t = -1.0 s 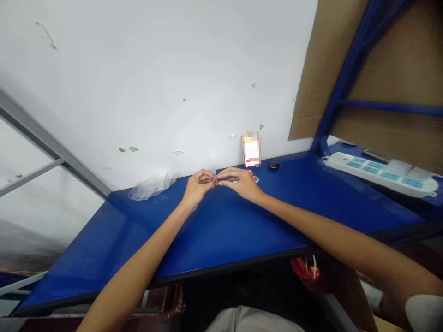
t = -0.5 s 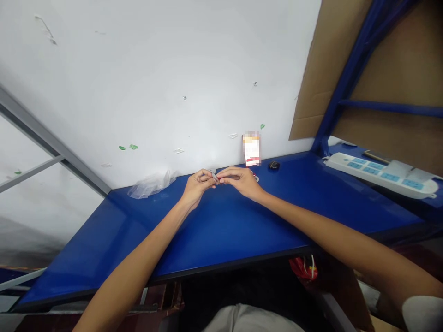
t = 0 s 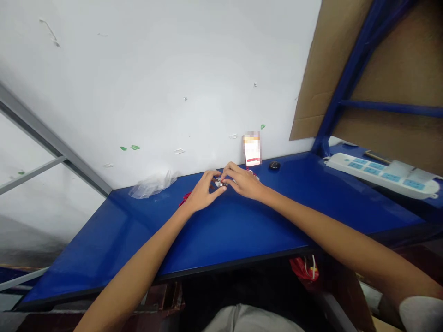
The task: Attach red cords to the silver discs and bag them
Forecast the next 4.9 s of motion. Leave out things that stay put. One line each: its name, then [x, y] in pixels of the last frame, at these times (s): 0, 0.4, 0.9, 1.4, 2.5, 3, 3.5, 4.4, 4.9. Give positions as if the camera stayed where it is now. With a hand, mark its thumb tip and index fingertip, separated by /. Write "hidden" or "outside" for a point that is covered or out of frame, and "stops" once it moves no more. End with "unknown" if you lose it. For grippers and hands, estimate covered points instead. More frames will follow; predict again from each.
silver disc with red cord: [220, 183] [227, 179] [250, 166] [248, 174] [246, 175] [244, 174] [245, 175] hidden hidden
left hand: [226, 187]/[223, 177] [226, 184]/[228, 174] [223, 187]/[224, 174] [222, 189]/[226, 179] [201, 175]/[202, 177] [198, 175]/[199, 179] [194, 179]/[194, 183] [198, 190]/[200, 189] [196, 175]/[199, 173]
right hand: [226, 179]/[222, 180] [232, 172]/[229, 173] [252, 161]/[249, 161] [249, 170]/[244, 170] [248, 172]/[246, 174] [245, 172]/[243, 174] [247, 160]/[245, 162] [223, 188]/[217, 180] [216, 174]/[214, 176]

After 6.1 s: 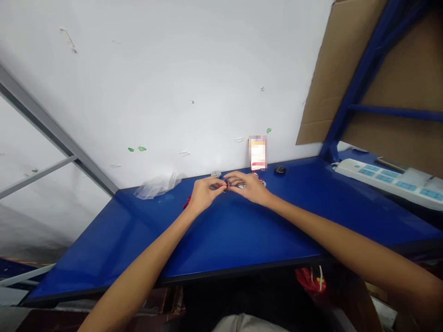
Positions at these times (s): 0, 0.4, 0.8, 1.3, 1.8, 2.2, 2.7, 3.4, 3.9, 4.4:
silver disc: [228, 184] [225, 185] [226, 184] [230, 190] [234, 184] [242, 182] [235, 181] hidden hidden hidden
silver disc: hidden hidden hidden hidden hidden hidden hidden [215, 174] [217, 174] [222, 179]
red cord: [226, 186] [225, 185] [229, 185] [230, 187] [236, 182] [241, 177] [236, 177] hidden hidden hidden
red cord: hidden hidden hidden hidden hidden hidden hidden [196, 181] [195, 175] [218, 179]
left hand: [227, 186]/[227, 186] [227, 187]/[226, 187] [225, 188]/[228, 185] [229, 189]/[230, 187] [225, 185]/[228, 180] [212, 182]/[215, 180] [198, 184]/[198, 188] [197, 184]/[199, 184] [194, 174]/[197, 174] [220, 180]/[221, 179]
right hand: [228, 189]/[223, 179] [227, 187]/[228, 186] [232, 184]/[229, 186] [234, 186]/[230, 187] [240, 178]/[236, 180] [243, 172]/[240, 173] [237, 177]/[233, 176] [223, 175]/[220, 176] [219, 171]/[218, 172] [225, 183]/[224, 180]

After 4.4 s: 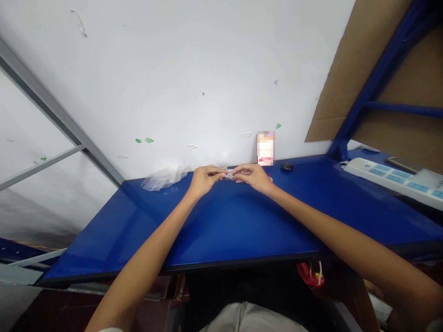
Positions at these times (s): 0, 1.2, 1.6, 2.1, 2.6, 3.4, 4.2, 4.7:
silver disc: [229, 173] [229, 173] [230, 174] [250, 179] [247, 180] hidden hidden [241, 184]
silver disc: hidden hidden hidden hidden hidden hidden [221, 169] [231, 176]
red cord: [225, 173] [229, 175] [232, 176] [250, 174] [245, 176] hidden hidden hidden
red cord: hidden hidden hidden hidden hidden hidden [206, 174] [229, 180]
left hand: [227, 174]/[228, 173] [231, 176]/[229, 178] [232, 176]/[227, 175] [226, 171]/[226, 173] [225, 175]/[226, 174] [207, 190]/[208, 189] [209, 175]/[209, 175] [228, 180]/[229, 179]
right hand: [232, 177]/[231, 174] [231, 177]/[229, 169] [233, 176]/[230, 174] [250, 170]/[247, 173] [247, 175]/[243, 177] [237, 182]/[234, 185] [226, 170]/[225, 171] [235, 179]/[228, 179]

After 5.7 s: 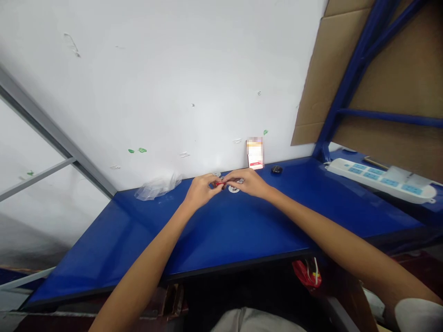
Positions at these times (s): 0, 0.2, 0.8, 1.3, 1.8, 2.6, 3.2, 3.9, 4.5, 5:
silver disc: [225, 183] [224, 181] [222, 178] [221, 178] [245, 184] hidden hidden hidden hidden hidden
silver disc: hidden hidden hidden hidden hidden hidden [215, 174] [213, 175] [222, 176] [223, 170]
red cord: [221, 184] [220, 183] [222, 180] [224, 179] [246, 179] hidden hidden hidden hidden hidden
red cord: hidden hidden hidden hidden hidden hidden [203, 181] [204, 174] [212, 173] [211, 168]
left hand: [222, 185]/[224, 185] [222, 184]/[223, 185] [223, 179]/[221, 180] [218, 173]/[223, 180] [210, 177]/[211, 178] [197, 193]/[196, 194] [204, 180]/[206, 180] [205, 174]/[206, 174] [213, 173]/[215, 175] [213, 171]/[211, 173]
right hand: [227, 183]/[222, 183] [227, 183]/[221, 182] [224, 180]/[221, 176] [226, 179]/[224, 179] [250, 180]/[247, 183] [231, 182]/[233, 185] [223, 179]/[218, 174] [216, 175]/[215, 175] [228, 179]/[223, 178] [231, 174]/[227, 173]

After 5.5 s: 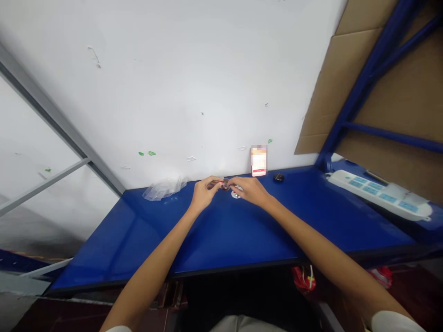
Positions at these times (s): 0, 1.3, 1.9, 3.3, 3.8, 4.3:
red cord: [223, 184] [214, 182] [216, 183] [214, 183] [226, 188] [227, 194]
left hand: [222, 183]/[223, 181] [220, 183]/[220, 183] [220, 185]/[222, 184] [217, 181]/[218, 180] [226, 189]/[227, 186] [228, 194]/[229, 194]
right hand: [231, 187]/[226, 186] [263, 151]/[268, 148] [260, 152]/[268, 148] [229, 187]/[231, 187] [229, 188]/[231, 188] [231, 193]/[229, 187]

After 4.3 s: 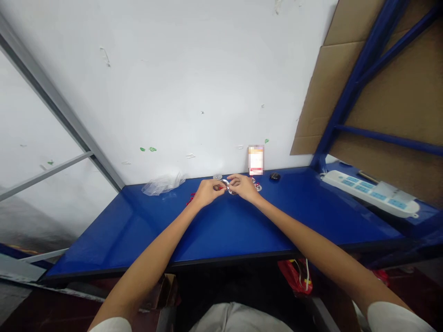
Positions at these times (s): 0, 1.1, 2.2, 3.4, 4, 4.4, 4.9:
silver disc: [226, 184] [221, 181] [221, 180] [247, 189] stops
red cord: [224, 188] [221, 184] [223, 181] [247, 182] stops
left hand: [225, 188]/[226, 189] [220, 183]/[221, 184] [223, 183]/[222, 181] [212, 180]/[215, 179] [215, 183]/[218, 182] [216, 183]/[218, 182] [207, 179]/[211, 179]
right hand: [228, 188]/[227, 182] [225, 184]/[222, 181] [224, 183]/[222, 180] [249, 180]/[246, 182] [243, 181]/[244, 184] [245, 184]/[244, 186] [246, 185]/[244, 186]

